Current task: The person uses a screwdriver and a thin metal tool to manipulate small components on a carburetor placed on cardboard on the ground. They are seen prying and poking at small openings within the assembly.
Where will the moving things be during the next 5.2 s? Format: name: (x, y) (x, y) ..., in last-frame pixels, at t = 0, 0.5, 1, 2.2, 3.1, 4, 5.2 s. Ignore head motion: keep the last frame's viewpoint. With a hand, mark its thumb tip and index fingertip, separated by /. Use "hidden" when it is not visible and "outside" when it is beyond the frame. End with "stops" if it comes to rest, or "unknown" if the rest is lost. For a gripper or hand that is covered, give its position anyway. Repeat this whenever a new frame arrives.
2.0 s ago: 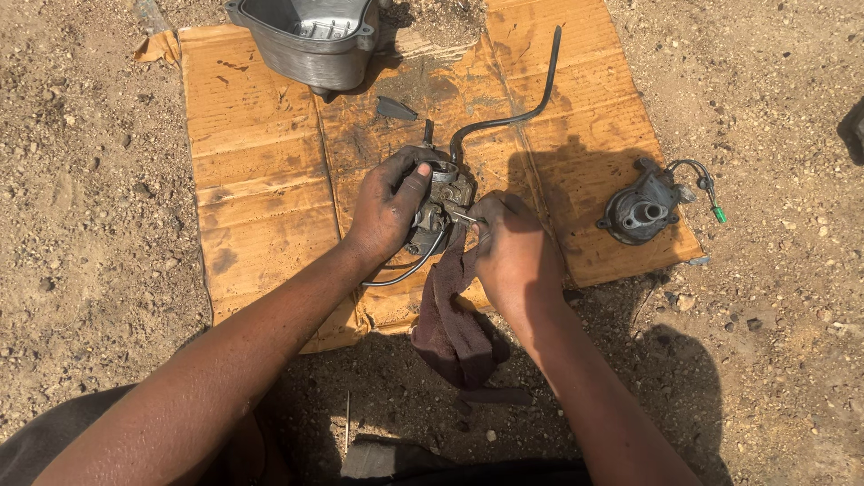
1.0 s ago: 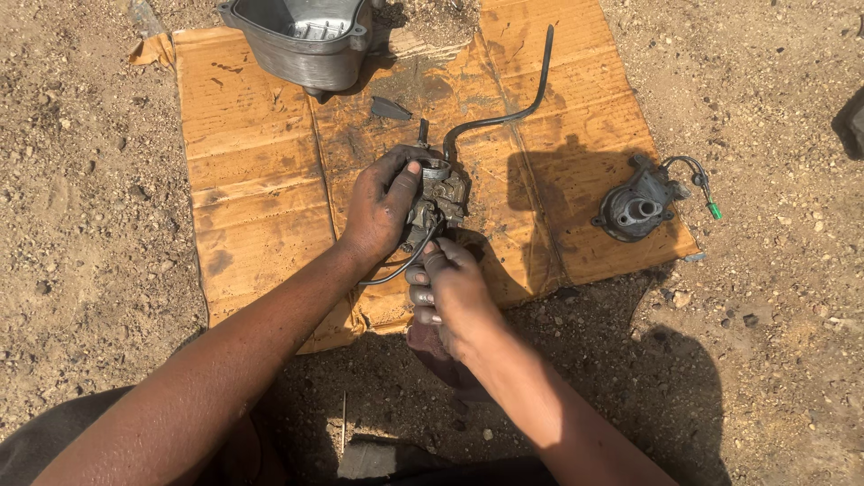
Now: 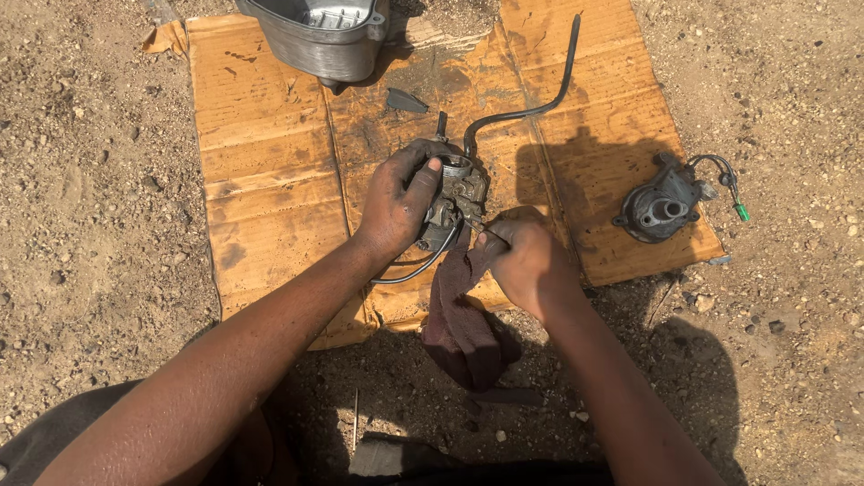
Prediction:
small green-handled screwdriver: (491, 236) (515, 222) (507, 213) (517, 206) (522, 193) (512, 200) (490, 210)
right hand: (482, 239)/(483, 246) (522, 232)/(513, 205) (523, 222)/(512, 216) (520, 213)/(521, 208) (519, 195)/(523, 193) (532, 209)/(516, 199) (518, 234)/(495, 214)

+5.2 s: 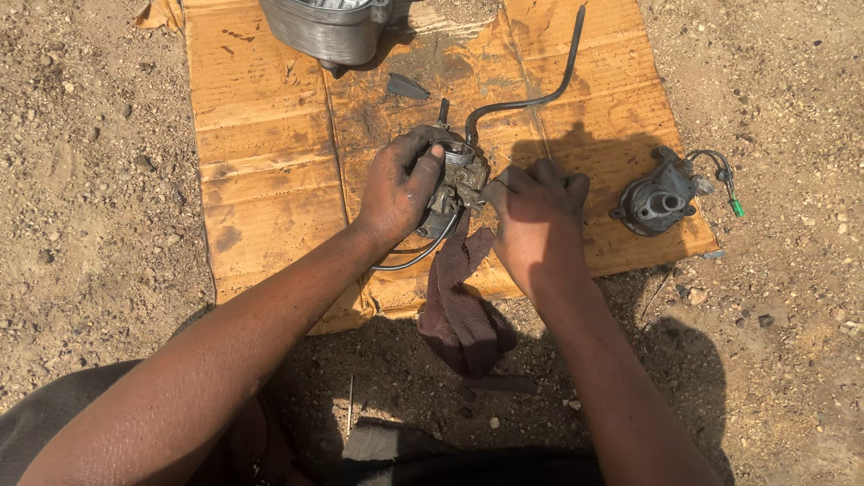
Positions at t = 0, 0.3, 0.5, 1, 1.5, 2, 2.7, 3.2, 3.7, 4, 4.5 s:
small green-handled screwdriver: (486, 198) (502, 187) (520, 182) (513, 180) (498, 175) (496, 197) (511, 178) (500, 194) (527, 172) (517, 171) (505, 183)
right hand: (513, 223)/(491, 203) (508, 184)/(510, 180) (520, 185)/(523, 196) (510, 181)/(506, 170) (515, 192)/(503, 179) (507, 193)/(499, 174) (525, 188)/(524, 186) (499, 201)/(505, 196) (530, 175)/(528, 168) (528, 181)/(520, 170) (505, 183)/(504, 179)

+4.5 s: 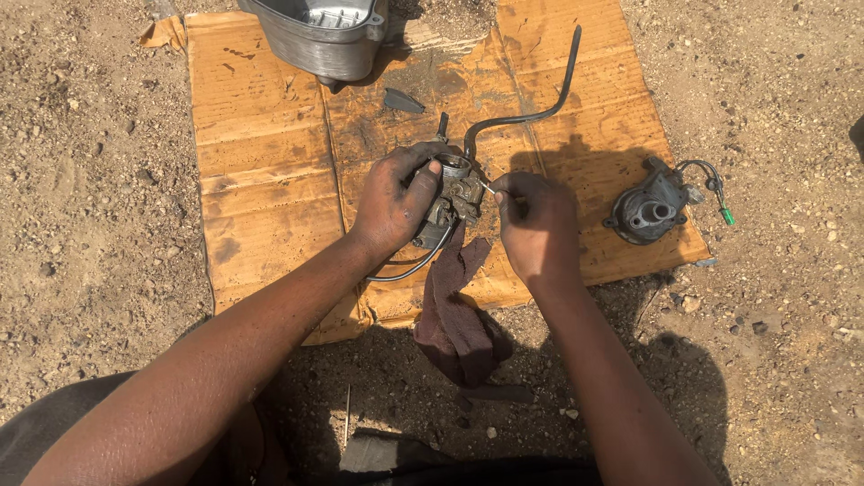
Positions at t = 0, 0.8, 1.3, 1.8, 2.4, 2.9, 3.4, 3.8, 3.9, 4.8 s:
grimy metal carburetor with black hoses: (451, 192) (456, 194) (460, 204) stops
left hand: (436, 169)/(447, 152) (441, 180)/(452, 152) (446, 195)/(461, 159) (447, 203)/(463, 163) (443, 193)/(459, 162) (443, 199)/(459, 162) (447, 202)/(463, 161) (448, 193)/(459, 157) (450, 192)/(460, 157) (447, 204)/(466, 160)
right hand: (498, 195)/(498, 190) (515, 189)/(512, 184) (507, 187)/(502, 181) (505, 200)/(504, 198) (508, 206)/(505, 192) (518, 198)/(509, 188) (520, 198)/(512, 196) (515, 201)/(518, 202) (511, 204)/(515, 207) (528, 206)/(521, 202)

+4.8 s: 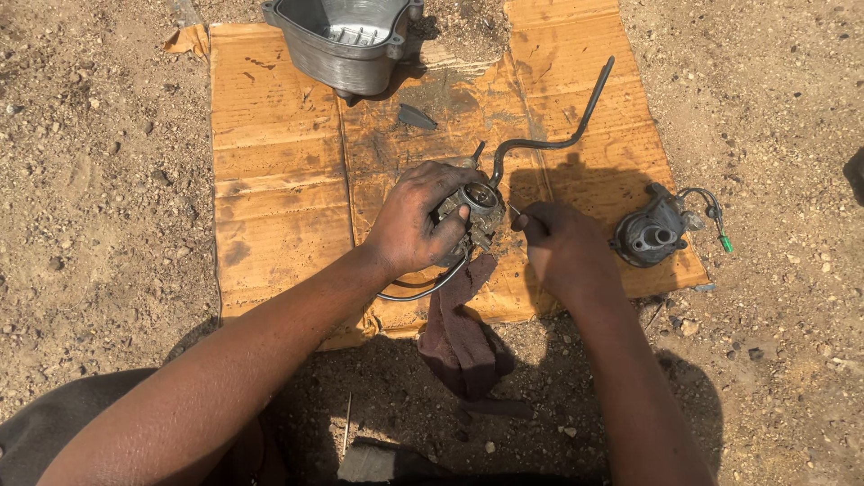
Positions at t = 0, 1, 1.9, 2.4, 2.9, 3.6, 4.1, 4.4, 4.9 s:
left hand: (459, 216)/(479, 175) (461, 213)/(479, 178) (467, 213)/(482, 177) (502, 214)/(505, 174) (494, 218)/(498, 180) (474, 221)/(481, 180) (463, 219)/(482, 182) (461, 225)/(481, 183) (463, 229)/(483, 181)
right hand: (537, 222)/(530, 218) (525, 225)/(512, 204) (519, 222)/(513, 216) (527, 224)/(522, 220) (524, 222)/(516, 219) (520, 226)/(510, 215) (522, 226)/(515, 214) (525, 231)/(521, 225) (515, 217)/(509, 204)

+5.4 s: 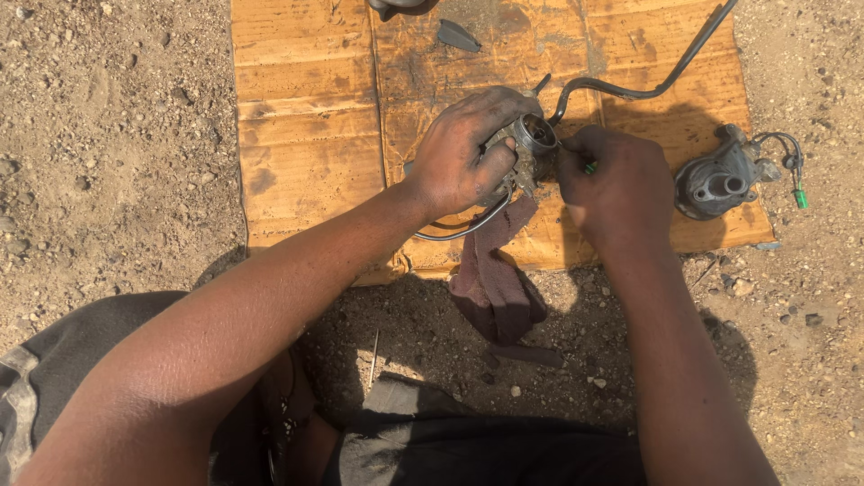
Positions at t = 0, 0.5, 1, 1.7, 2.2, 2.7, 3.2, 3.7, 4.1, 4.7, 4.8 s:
small green-handled screwdriver: (579, 162) (577, 159) (582, 160) hidden hidden (587, 162) (596, 168) (593, 180) (591, 176) hidden hidden
left hand: (504, 149)/(533, 102) (503, 155)/(530, 108) (502, 151)/(530, 106) (507, 143)/(535, 100) (513, 148)/(537, 101) (522, 156)/(542, 107) (517, 140)/(540, 102) (504, 119)/(523, 110) (508, 114)/(526, 107) (505, 116)/(520, 107) (509, 124)/(525, 105)
right hand: (567, 159)/(566, 155) (568, 149)/(563, 137) (572, 158)/(570, 150) (577, 166)/(561, 138) (582, 170)/(559, 143) (575, 159)/(567, 138) (583, 172)/(573, 145) (573, 183)/(572, 164) (576, 179)/(571, 168) (567, 166)/(563, 168) (564, 161)/(557, 162)

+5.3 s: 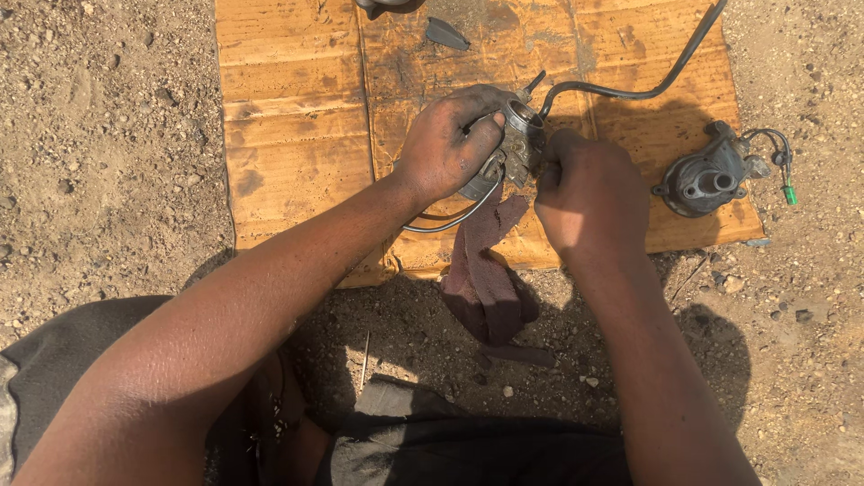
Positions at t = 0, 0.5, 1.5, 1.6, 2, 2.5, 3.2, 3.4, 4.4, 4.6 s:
right hand: (556, 167)/(549, 164) (548, 168)/(544, 164) (541, 157)/(542, 157) (541, 150)/(540, 152) (537, 152)/(538, 148) (541, 164)/(544, 161) (548, 164)/(539, 155) (549, 154)/(537, 146) (547, 164)/(539, 155) (548, 170)/(545, 162)

